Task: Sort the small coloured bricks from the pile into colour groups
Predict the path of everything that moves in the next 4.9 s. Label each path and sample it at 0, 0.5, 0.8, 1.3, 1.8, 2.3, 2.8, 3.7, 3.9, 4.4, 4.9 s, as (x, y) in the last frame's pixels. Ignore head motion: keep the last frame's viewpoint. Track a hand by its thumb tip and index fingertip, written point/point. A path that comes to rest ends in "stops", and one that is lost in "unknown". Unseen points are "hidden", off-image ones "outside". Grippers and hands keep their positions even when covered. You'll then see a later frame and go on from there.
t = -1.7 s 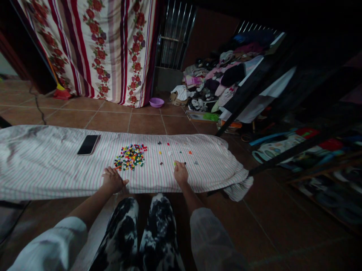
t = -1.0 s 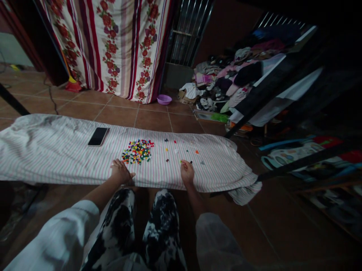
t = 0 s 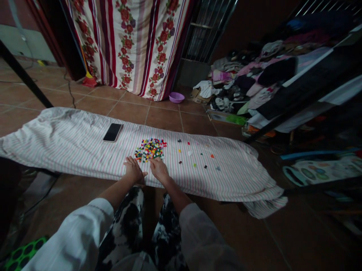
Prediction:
tan brick: hidden hidden hidden (145, 153) (156, 152) (200, 149) (211, 146) stops
right hand: (152, 164)/(148, 160) (144, 157)/(143, 156) (143, 156)/(143, 156) (145, 156)/(144, 154) (158, 155)/(156, 153) (201, 149)/(198, 147) (214, 147)/(211, 145) (211, 147)/(208, 144) (209, 144)/(206, 142) (168, 156)/(163, 154) (160, 162)/(157, 159)

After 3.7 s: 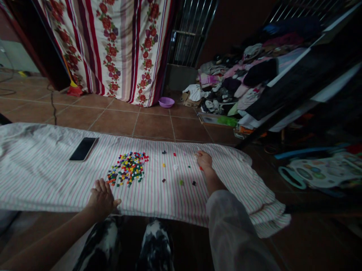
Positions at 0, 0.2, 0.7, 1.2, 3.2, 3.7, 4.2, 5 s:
right hand: (199, 156)/(196, 153) (196, 154)/(193, 151) (147, 175)/(141, 173) (137, 183)/(134, 178) (140, 194)/(137, 190) (145, 204)/(140, 199) (139, 202)/(134, 196) (111, 186)/(113, 182)

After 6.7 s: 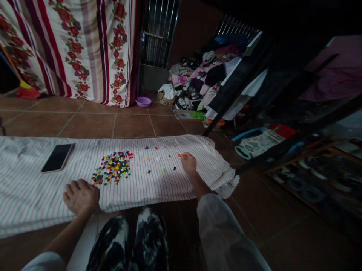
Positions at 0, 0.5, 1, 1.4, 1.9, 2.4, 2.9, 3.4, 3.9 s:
right hand: (184, 157)/(182, 156) (185, 155)/(182, 155) (184, 156)/(180, 155) (183, 153)/(180, 151) (146, 166)/(142, 164) (121, 184)/(116, 181) (118, 184)/(114, 183) (122, 182)/(118, 178) unknown

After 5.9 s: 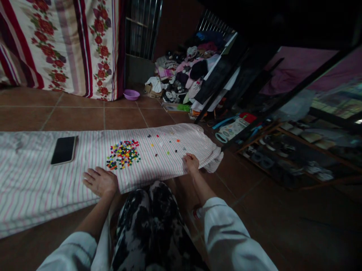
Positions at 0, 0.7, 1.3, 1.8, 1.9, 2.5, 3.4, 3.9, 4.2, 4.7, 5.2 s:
light grey brick: (184, 157) (186, 152) (187, 148) stops

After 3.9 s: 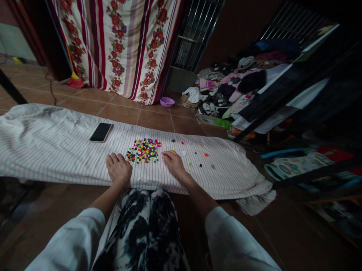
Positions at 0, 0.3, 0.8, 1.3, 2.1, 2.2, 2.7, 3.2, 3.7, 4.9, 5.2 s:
dark grey brick: hidden hidden hidden (139, 151) (144, 149) (145, 151) (149, 154) (158, 158) (173, 148) (174, 141) (174, 141)
right hand: (164, 156)/(161, 155) (148, 157)/(144, 156) (140, 153)/(139, 156) (140, 152)/(140, 154) (142, 149)/(143, 149) (144, 151)/(145, 150) (149, 157)/(150, 154) (157, 161)/(158, 158) (173, 151)/(172, 148) (177, 143)/(174, 143) (168, 148)/(165, 148)

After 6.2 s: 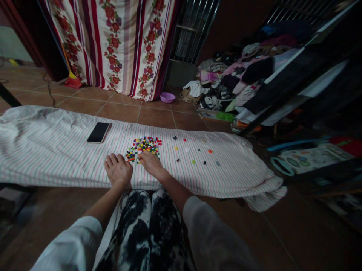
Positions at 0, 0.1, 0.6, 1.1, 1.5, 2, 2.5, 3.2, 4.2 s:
dark brown brick: hidden hidden (140, 154) (164, 154) (179, 161) (178, 160) (177, 160) (178, 161) hidden
right hand: (141, 159)/(139, 161) (141, 159)/(139, 161) (141, 157)/(139, 158) (167, 158)/(162, 155) (182, 167)/(178, 161) (179, 162)/(178, 157) (178, 162)/(175, 160) (178, 163)/(175, 161) (165, 155)/(162, 154)

